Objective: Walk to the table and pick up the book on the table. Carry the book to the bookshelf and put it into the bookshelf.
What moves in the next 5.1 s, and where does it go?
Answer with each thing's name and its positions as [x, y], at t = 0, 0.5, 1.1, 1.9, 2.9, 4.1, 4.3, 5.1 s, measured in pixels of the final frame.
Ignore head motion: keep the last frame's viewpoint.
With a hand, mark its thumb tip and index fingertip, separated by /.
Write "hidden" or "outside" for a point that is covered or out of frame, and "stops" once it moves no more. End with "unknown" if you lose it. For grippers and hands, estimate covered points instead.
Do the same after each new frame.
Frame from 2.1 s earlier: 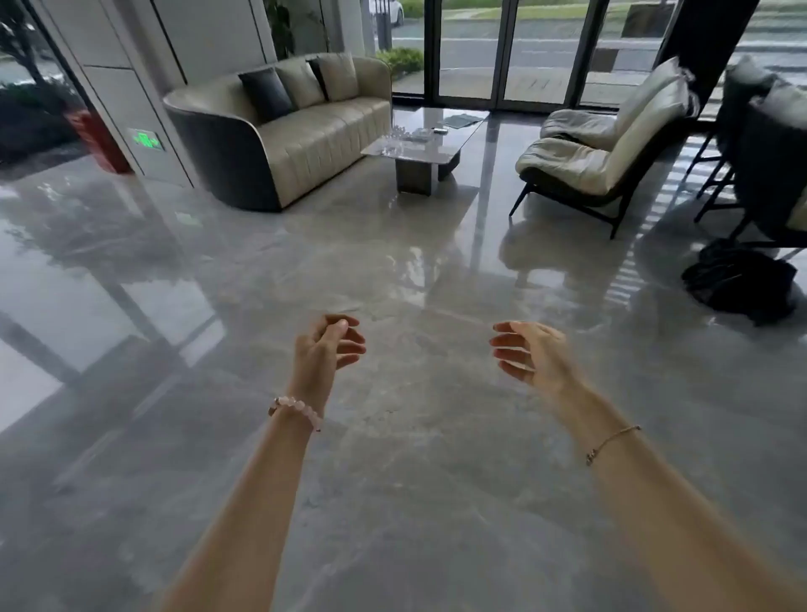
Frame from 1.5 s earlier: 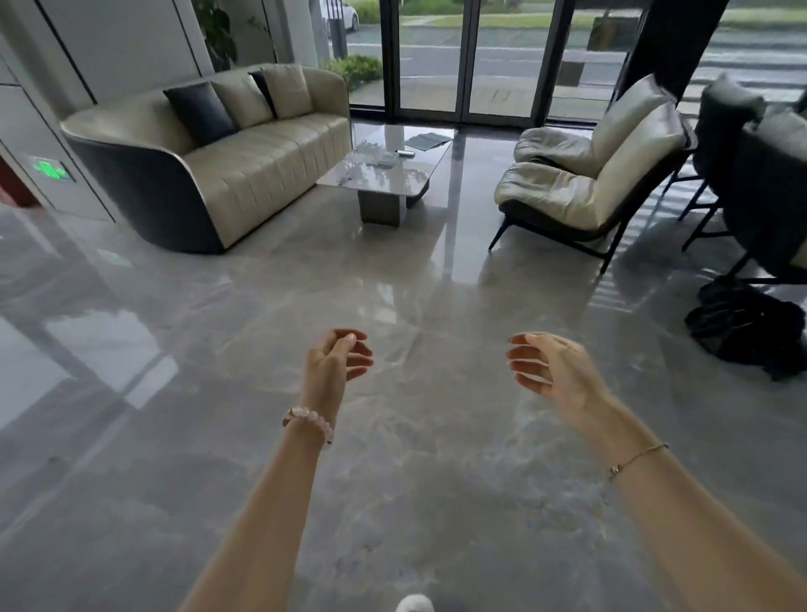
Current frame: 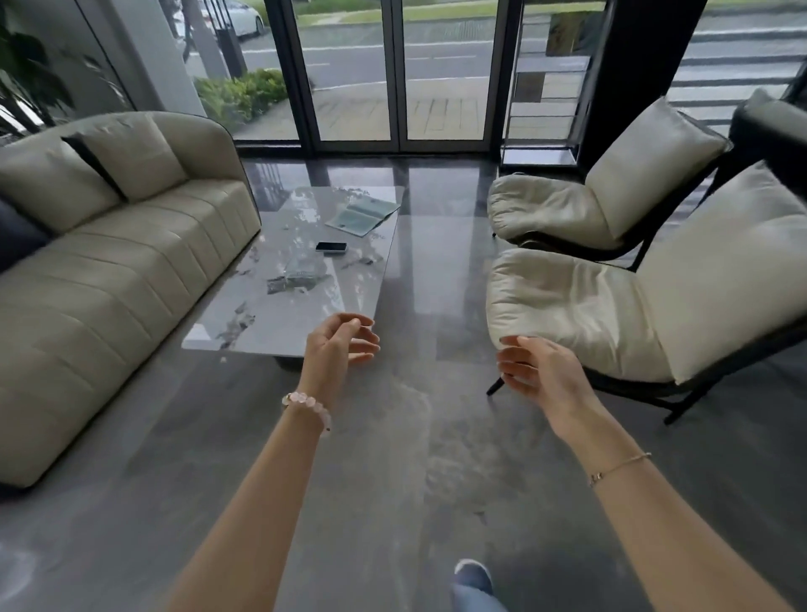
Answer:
green and yellow magazine with meadow cover: [362, 216] [362, 216] [362, 216] [362, 216] [365, 217] [372, 172] [373, 141] [447, 48]
left hand: [356, 322]/[373, 325] [394, 182]/[404, 182] [403, 119]/[409, 118] [366, 126]/[371, 123] [359, 228]/[352, 235] [364, 170]/[364, 176] [365, 138]/[365, 144] [438, 46]/[437, 51]
right hand: [518, 340]/[499, 342] [487, 176]/[477, 175] [459, 120]/[451, 119] [394, 112]/[391, 113] [379, 200]/[382, 200] [382, 168]/[375, 166] [380, 131]/[377, 137] [461, 45]/[459, 45]

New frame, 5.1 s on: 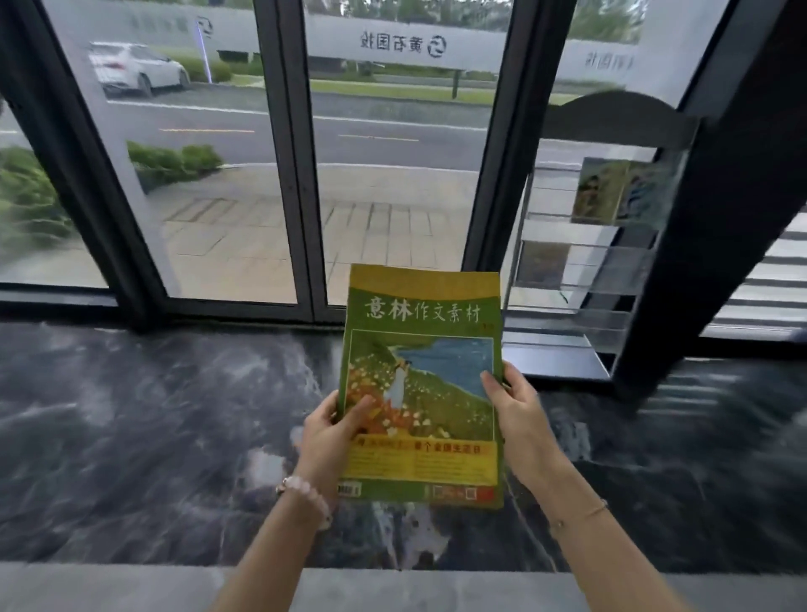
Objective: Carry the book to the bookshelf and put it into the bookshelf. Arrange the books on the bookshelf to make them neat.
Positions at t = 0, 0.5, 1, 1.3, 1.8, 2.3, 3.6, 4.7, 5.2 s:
green and yellow magazine with meadow cover: [421, 385] [505, 266] [566, 244] [607, 222] [608, 188] [585, 136] [560, 179] [567, 172] [567, 172]
left hand: [380, 400]/[377, 398] [465, 266]/[469, 267] [535, 235]/[541, 233] [577, 211]/[580, 215] [582, 182]/[583, 185] [558, 140]/[558, 140] [540, 175]/[536, 179] [583, 164]/[588, 167] [594, 158]/[590, 155]
right hand: [482, 372]/[471, 361] [551, 271]/[547, 259] [607, 245]/[619, 248] [642, 222]/[644, 217] [631, 182]/[633, 190] [598, 147]/[598, 140] [574, 181]/[572, 184] [644, 174]/[638, 175] [626, 160]/[624, 157]

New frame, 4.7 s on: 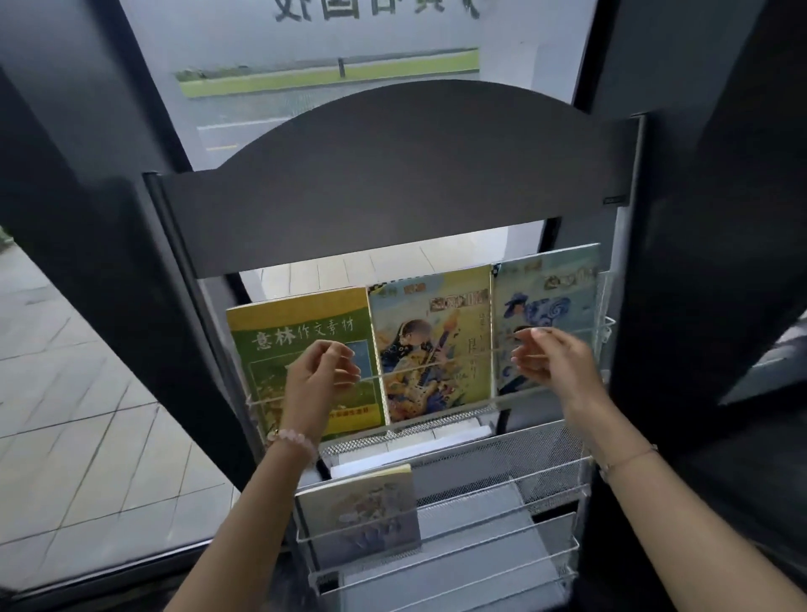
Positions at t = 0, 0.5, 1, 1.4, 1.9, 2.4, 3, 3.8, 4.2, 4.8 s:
green magazine with camel cover: [432, 347] [432, 347] [445, 327] [479, 270] [495, 265] [483, 318] [456, 254] [451, 321] [457, 328] [474, 318]
left hand: [339, 348]/[355, 357] [395, 279]/[388, 267] [391, 270]/[397, 271] [413, 228]/[396, 193] [460, 271]/[463, 266] [403, 279]/[398, 259] [378, 248]/[366, 225] [381, 305]/[369, 294] [383, 320]/[373, 310] [377, 309]/[359, 320]
right hand: [534, 332]/[515, 337] [482, 267]/[476, 252] [483, 253]/[478, 251] [529, 193]/[528, 189] [501, 220]/[501, 206] [512, 248]/[497, 249] [486, 223]/[478, 217] [476, 290]/[477, 286] [478, 300]/[479, 298] [518, 289]/[512, 281]

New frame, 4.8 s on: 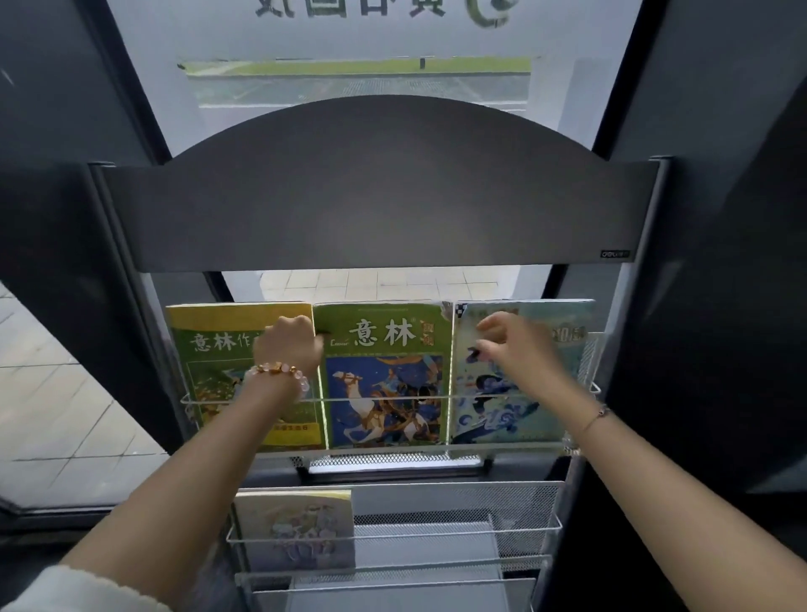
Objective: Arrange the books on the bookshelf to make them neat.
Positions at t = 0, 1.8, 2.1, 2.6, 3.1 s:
green magazine with astronaut cover: [517, 375] [525, 354] [550, 301] [534, 322] [523, 372]
left hand: [322, 331]/[302, 339] [438, 317]/[452, 320] [461, 277]/[476, 268] [460, 317]/[462, 298] [454, 361]/[456, 358]
right hand: [475, 338]/[475, 327] [651, 275]/[591, 282] [645, 254]/[625, 241] [597, 296]/[588, 291] [580, 348]/[583, 341]

